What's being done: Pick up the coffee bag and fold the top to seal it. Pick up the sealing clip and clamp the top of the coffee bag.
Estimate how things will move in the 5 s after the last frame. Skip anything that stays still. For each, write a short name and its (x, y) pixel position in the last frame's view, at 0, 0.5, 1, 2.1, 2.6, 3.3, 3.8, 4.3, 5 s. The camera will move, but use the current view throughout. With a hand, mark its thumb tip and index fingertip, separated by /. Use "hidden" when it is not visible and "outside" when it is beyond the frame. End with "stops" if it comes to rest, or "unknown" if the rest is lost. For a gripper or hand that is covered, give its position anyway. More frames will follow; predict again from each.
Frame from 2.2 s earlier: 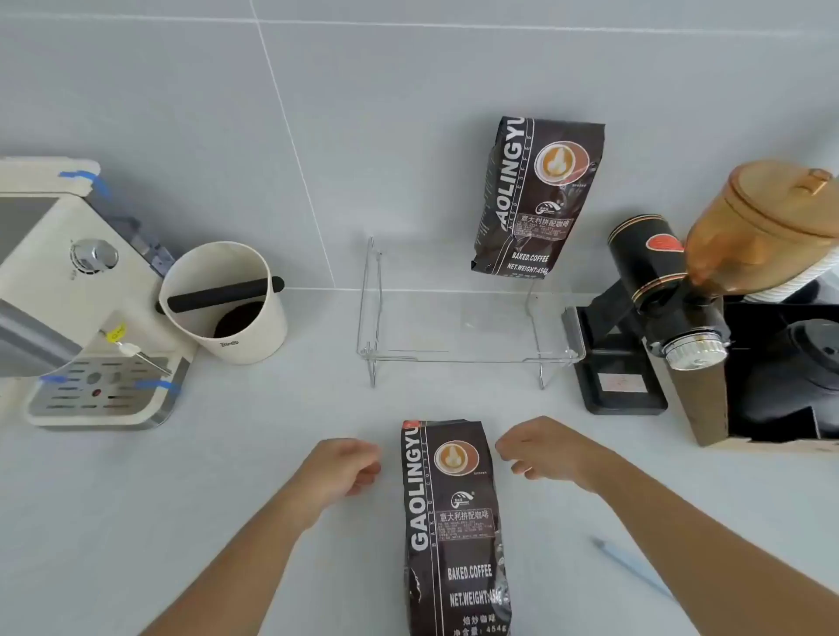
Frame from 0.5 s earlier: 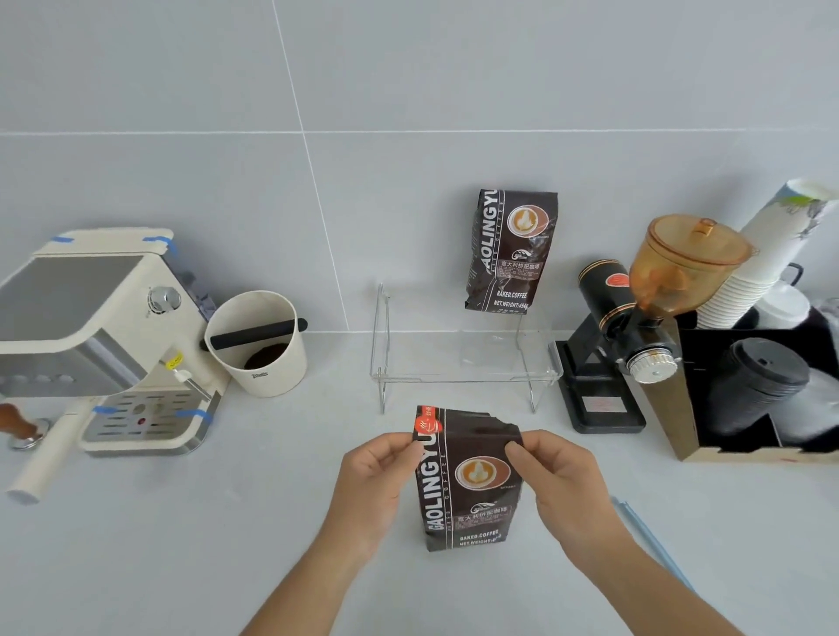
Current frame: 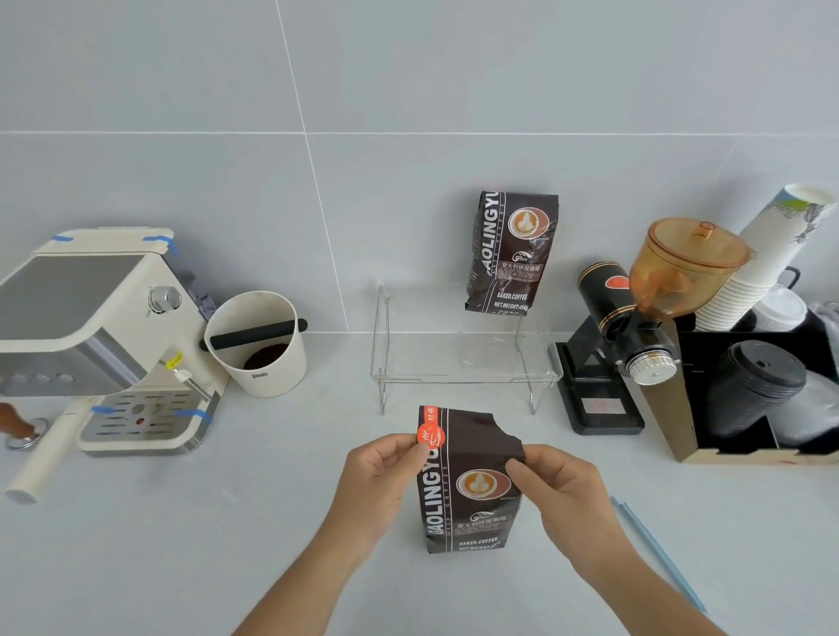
dark brown coffee bag: (468, 483) (467, 478) (467, 482) (469, 490) (472, 495) (467, 512) (471, 514) (484, 512) (486, 509)
left hand: (427, 446)/(439, 444) (426, 413)/(443, 431) (426, 423)/(428, 422) (435, 436)/(440, 435) (444, 470)/(449, 437) (437, 469)/(442, 473) (432, 477)/(442, 474) (441, 477)/(452, 478) (439, 476)/(456, 469)
right hand: (511, 463)/(495, 455) (496, 427)/(495, 407) (494, 437)/(482, 420) (485, 439)/(478, 441) (488, 437)/(481, 434) (488, 477)/(481, 476) (509, 475)/(493, 461) (646, 535)/(643, 524) (681, 566)/(670, 571)

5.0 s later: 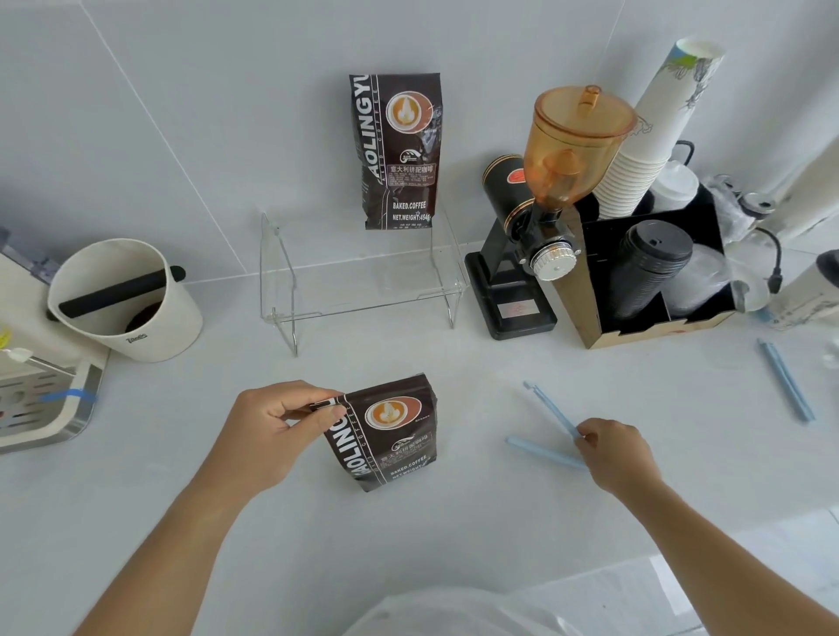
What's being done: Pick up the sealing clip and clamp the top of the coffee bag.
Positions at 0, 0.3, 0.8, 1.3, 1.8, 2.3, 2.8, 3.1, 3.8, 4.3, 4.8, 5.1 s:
dark brown coffee bag: (387, 431) (384, 428) (380, 428) (378, 436) (378, 439) (378, 433) (376, 428) (373, 429) (373, 431) (372, 436) stops
light blue sealing clip: (558, 434) (536, 404) (474, 371) (341, 380) (314, 408) (323, 406) (292, 397) (289, 388) (277, 395) (270, 406) (274, 418) (271, 422)
left hand: (336, 409)/(348, 400) (333, 405)/(345, 394) (334, 398)/(343, 389) (329, 409)/(330, 400) (325, 405)/(302, 342) (326, 403)/(317, 398) (322, 393)/(326, 378) (303, 384)/(325, 374) (304, 402)/(316, 374) (298, 400)/(313, 384) (297, 398)/(306, 404) (302, 403)/(313, 390)
right hand: (587, 440)/(578, 445) (561, 412)/(552, 417) (507, 365)/(500, 367) (424, 351)/(417, 354) (412, 357)/(393, 358) (438, 365)/(397, 358) (417, 381)/(400, 355) (413, 378)/(401, 362) (402, 374)/(393, 356) (400, 375)/(393, 354) (398, 387)/(396, 370) (402, 389)/(397, 369)

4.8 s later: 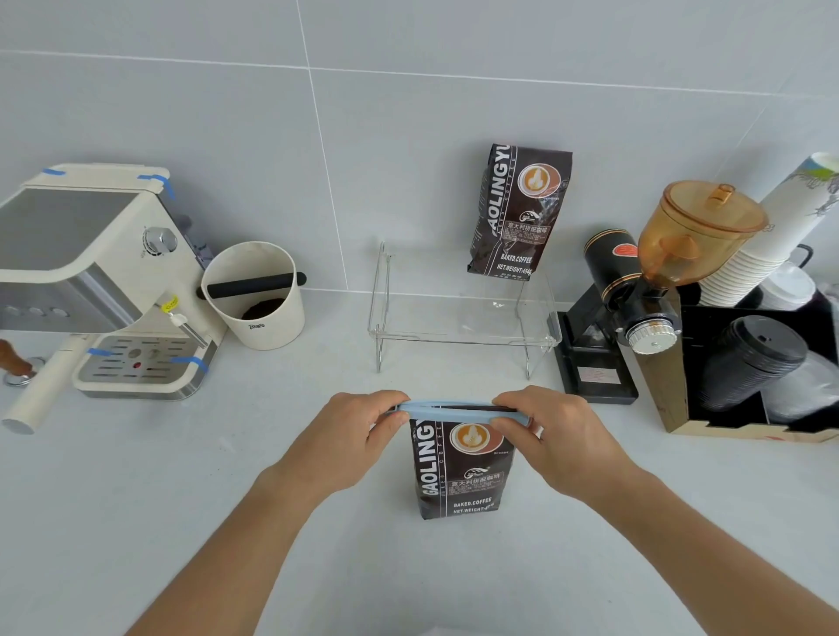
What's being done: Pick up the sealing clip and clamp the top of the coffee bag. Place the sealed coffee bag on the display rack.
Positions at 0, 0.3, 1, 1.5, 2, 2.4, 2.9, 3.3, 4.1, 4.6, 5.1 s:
dark brown coffee bag: (461, 463) (462, 463) (463, 465) (463, 457) (459, 459) (456, 437) (450, 321) (447, 218) (433, 203) (428, 213) (428, 210)
light blue sealing clip: (460, 412) (458, 413) (459, 415) (459, 403) (454, 398) (454, 370) (449, 232) (446, 112) (432, 134) (426, 153) (426, 146)
left hand: (403, 408)/(408, 416) (408, 413)/(416, 405) (413, 419)/(421, 410) (432, 468)/(427, 419) (430, 502)/(421, 438) (423, 472)/(419, 424) (415, 358)/(416, 317) (411, 253)/(421, 215) (407, 224)/(416, 201) (405, 233)/(412, 216) (406, 234)/(409, 211)
right hand: (495, 421)/(494, 404) (498, 424)/(495, 403) (497, 424)/(491, 404) (498, 460)/(483, 409) (493, 494)/(486, 438) (487, 470)/(481, 422) (477, 360)/(478, 316) (476, 260)/(474, 218) (453, 234)/(448, 200) stops

